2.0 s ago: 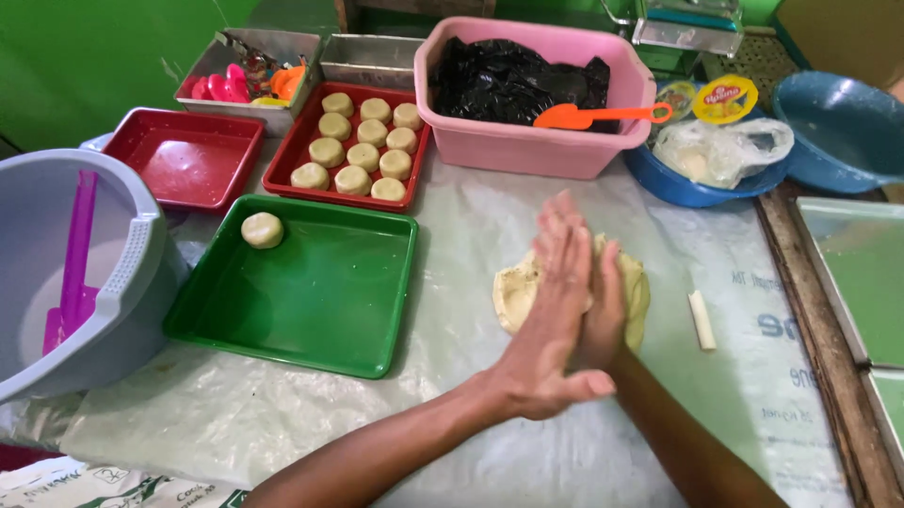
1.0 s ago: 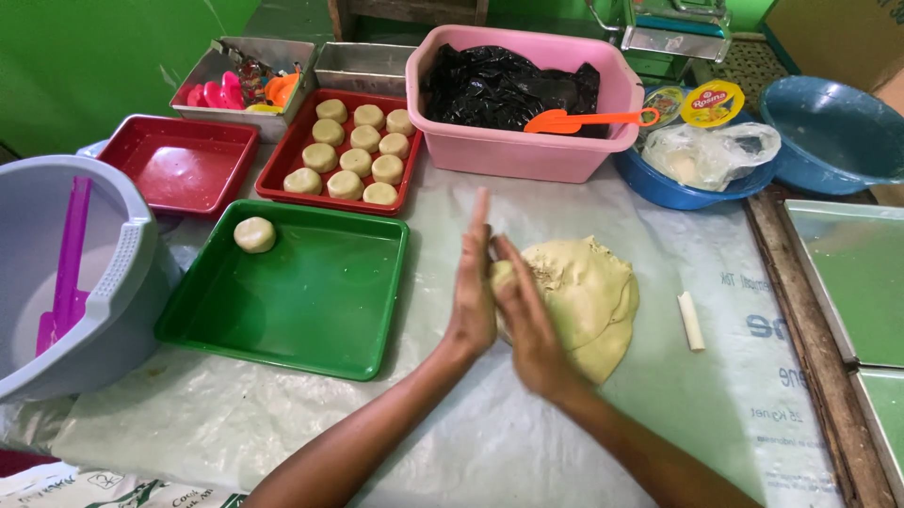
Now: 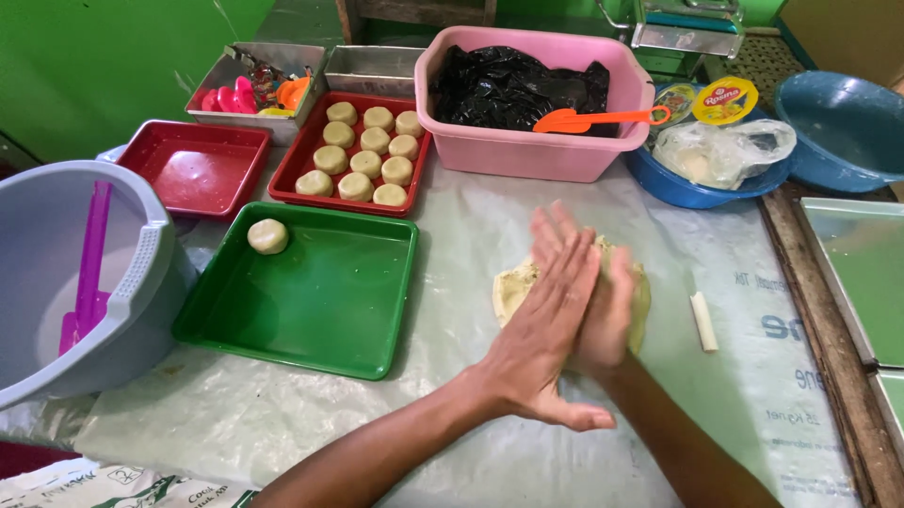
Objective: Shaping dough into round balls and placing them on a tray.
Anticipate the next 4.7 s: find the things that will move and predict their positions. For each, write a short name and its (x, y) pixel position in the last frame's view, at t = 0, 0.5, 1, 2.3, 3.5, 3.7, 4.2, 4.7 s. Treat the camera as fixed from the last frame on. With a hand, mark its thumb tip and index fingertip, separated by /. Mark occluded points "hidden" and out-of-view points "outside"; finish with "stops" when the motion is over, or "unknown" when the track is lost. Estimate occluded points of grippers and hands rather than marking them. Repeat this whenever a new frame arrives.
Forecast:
small pale dough ball: (539, 294) (566, 304) (516, 291) (504, 290) (509, 291) (510, 291) (508, 292) (539, 266)
left hand: (604, 405)/(585, 244) (589, 356)/(540, 233) (506, 274)/(466, 198) (492, 263)/(475, 193) (539, 277)/(502, 205) (493, 257)/(474, 202) (487, 246)/(521, 254) (550, 271)/(545, 263)
right hand: (622, 258)/(558, 207) (635, 267)/(568, 196) (545, 295)/(520, 237) (536, 310)/(506, 243) (534, 290)/(521, 245) (538, 297)/(503, 250) (512, 317)/(492, 254) (523, 289)/(530, 234)

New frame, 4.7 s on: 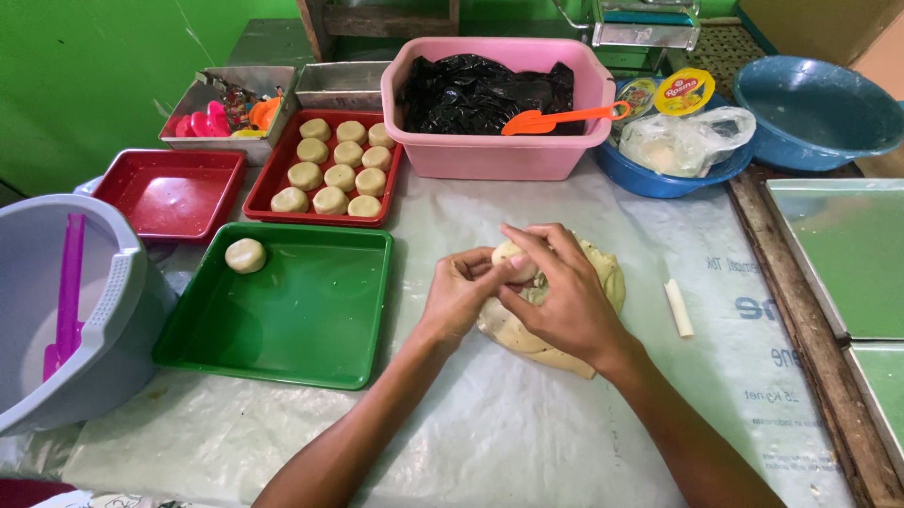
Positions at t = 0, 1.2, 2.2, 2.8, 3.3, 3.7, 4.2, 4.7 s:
small pale dough ball: (513, 261) (506, 257) (498, 273) (503, 274) (500, 276) (508, 269) (492, 275) (497, 277)
left hand: (524, 265)/(521, 258) (517, 258)/(515, 243) (506, 263)/(469, 216) (512, 284)/(472, 223) (506, 269)/(471, 220) (521, 283)/(482, 221) (499, 263)/(470, 221) (517, 288)/(473, 220)
right hand: (497, 284)/(501, 230) (502, 289)/(501, 238) (475, 298)/(463, 254) (477, 296)/(471, 262) (480, 299)/(472, 251) (487, 286)/(483, 251) (474, 302)/(469, 255) (474, 300)/(479, 256)

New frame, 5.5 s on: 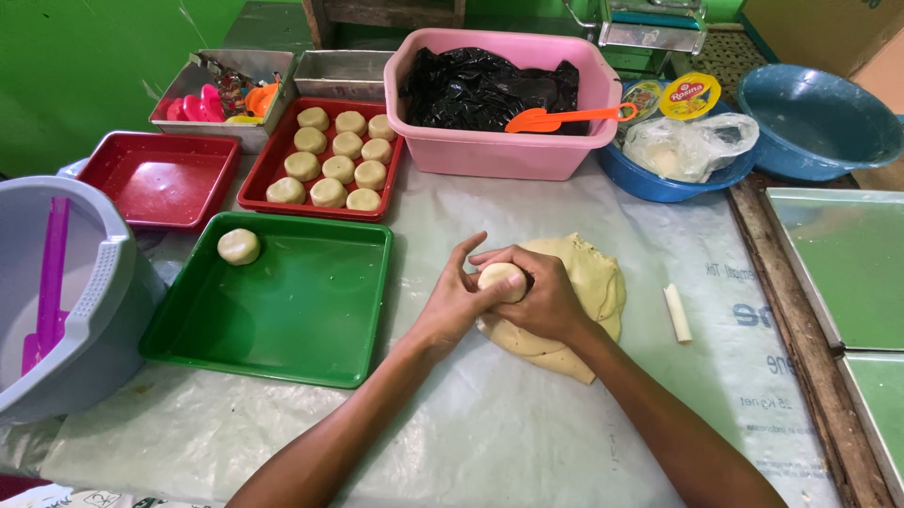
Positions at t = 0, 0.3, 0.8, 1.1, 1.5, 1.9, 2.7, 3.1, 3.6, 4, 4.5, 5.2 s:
small pale dough ball: (501, 282) (507, 285) (501, 269) (500, 277) (511, 282) (496, 272) (477, 258) (454, 253) (481, 269) (496, 268) (498, 271) (481, 259)
left hand: (511, 279)/(480, 236) (518, 293)/(480, 232) (515, 285)/(467, 223) (514, 284)/(469, 229) (523, 294)/(475, 235) (511, 282)/(462, 228) (515, 273)/(484, 228) (478, 242)/(475, 243) (498, 259)/(490, 242) (508, 273)/(476, 232) (516, 288)/(482, 238) (509, 270)/(490, 231)
right hand: (476, 301)/(480, 271) (477, 304)/(478, 265) (488, 297)/(478, 259) (478, 295)/(488, 261) (479, 294)/(483, 273) (480, 293)/(479, 256) (485, 289)/(484, 240) (477, 291)/(485, 234) (475, 298)/(473, 247) (480, 291)/(486, 246) (477, 286)/(486, 259) (485, 278)/(487, 237)

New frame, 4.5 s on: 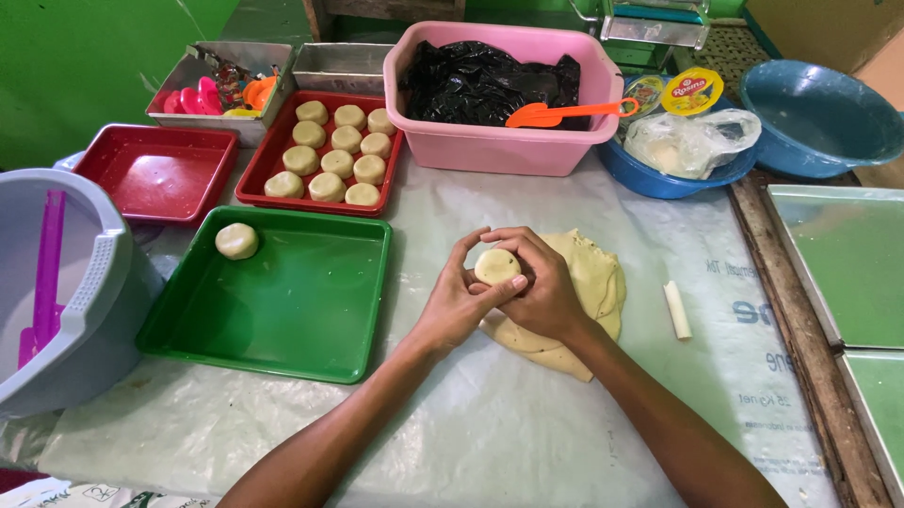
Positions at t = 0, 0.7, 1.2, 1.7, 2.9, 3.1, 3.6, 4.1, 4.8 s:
small pale dough ball: (497, 268) (480, 256) (475, 266) (482, 277) (485, 283) (483, 282) stops
left hand: (515, 286)/(480, 234) (508, 267)/(489, 227) (514, 281)/(491, 260) (526, 292)/(501, 278) (523, 305)/(501, 293) (524, 302)/(501, 292) (523, 297)/(503, 280) (524, 297)/(502, 278) (519, 294)/(501, 271)
right hand: (476, 283)/(485, 256) (484, 275)/(486, 234) (500, 272)/(479, 247) (495, 279)/(476, 245) (487, 283)/(465, 263) (491, 282)/(467, 263) (497, 275)/(467, 249) (492, 280)/(465, 261) (501, 275)/(473, 249)

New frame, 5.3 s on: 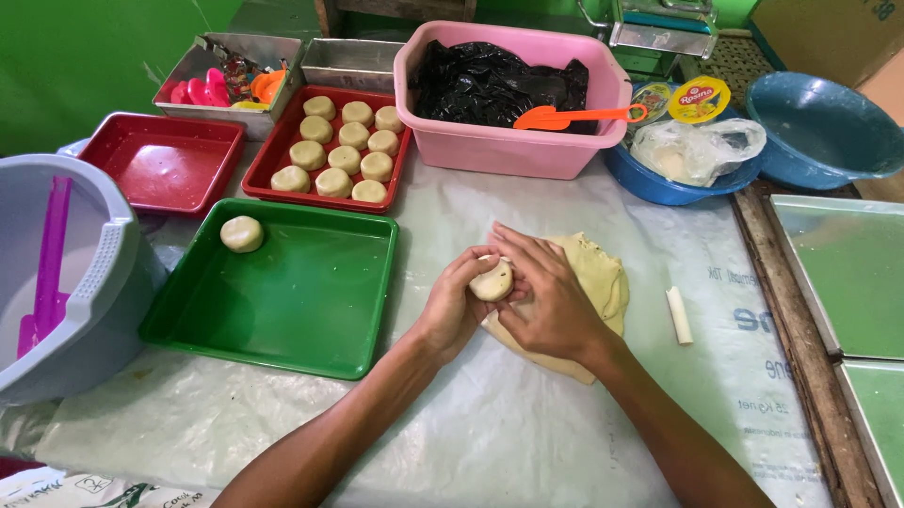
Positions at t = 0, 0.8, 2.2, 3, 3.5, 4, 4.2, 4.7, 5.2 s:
small pale dough ball: (492, 278) (488, 259) (498, 276) (523, 282) (518, 296) (521, 292) (519, 290) (519, 290) (501, 278)
left hand: (494, 256)/(506, 249) (506, 267)/(477, 223) (493, 257)/(487, 231) (531, 300)/(498, 233) (519, 278)/(491, 235) (535, 305)/(499, 241) (532, 303)/(499, 238) (532, 301)/(494, 238) (514, 287)/(469, 237)
right hand: (499, 302)/(489, 234) (489, 295)/(505, 222) (485, 302)/(490, 252) (493, 296)/(499, 268) (479, 309)/(489, 279) (482, 299)/(492, 277) (483, 299)/(492, 274) (483, 304)/(492, 280) (491, 303)/(487, 251)

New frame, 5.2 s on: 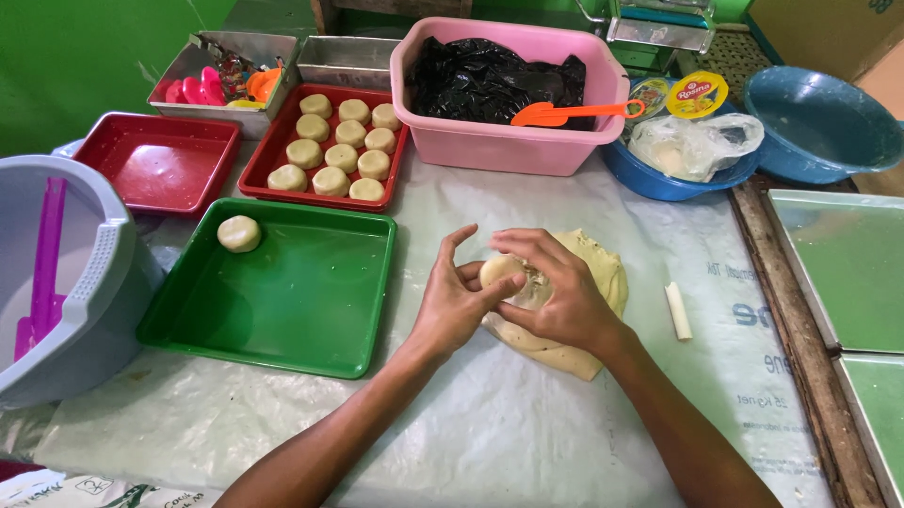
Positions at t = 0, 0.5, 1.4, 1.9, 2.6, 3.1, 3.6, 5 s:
small pale dough ball: (503, 274) (497, 259) (286, 175) (273, 230) (275, 243) stops
left hand: (515, 283)/(470, 233) (500, 270)/(442, 213) (466, 292)/(446, 249) (479, 315)/(460, 264) (481, 315)/(473, 282) (482, 319)/(481, 300) (463, 293)/(463, 254) (512, 281)/(485, 256)
right hand: (492, 299)/(489, 247) (494, 283)/(483, 244) (262, 212)/(234, 158) (262, 244)/(244, 218) (270, 250)/(235, 234) (278, 254)/(235, 234) (499, 212)/(494, 177) (520, 270)/(503, 268)

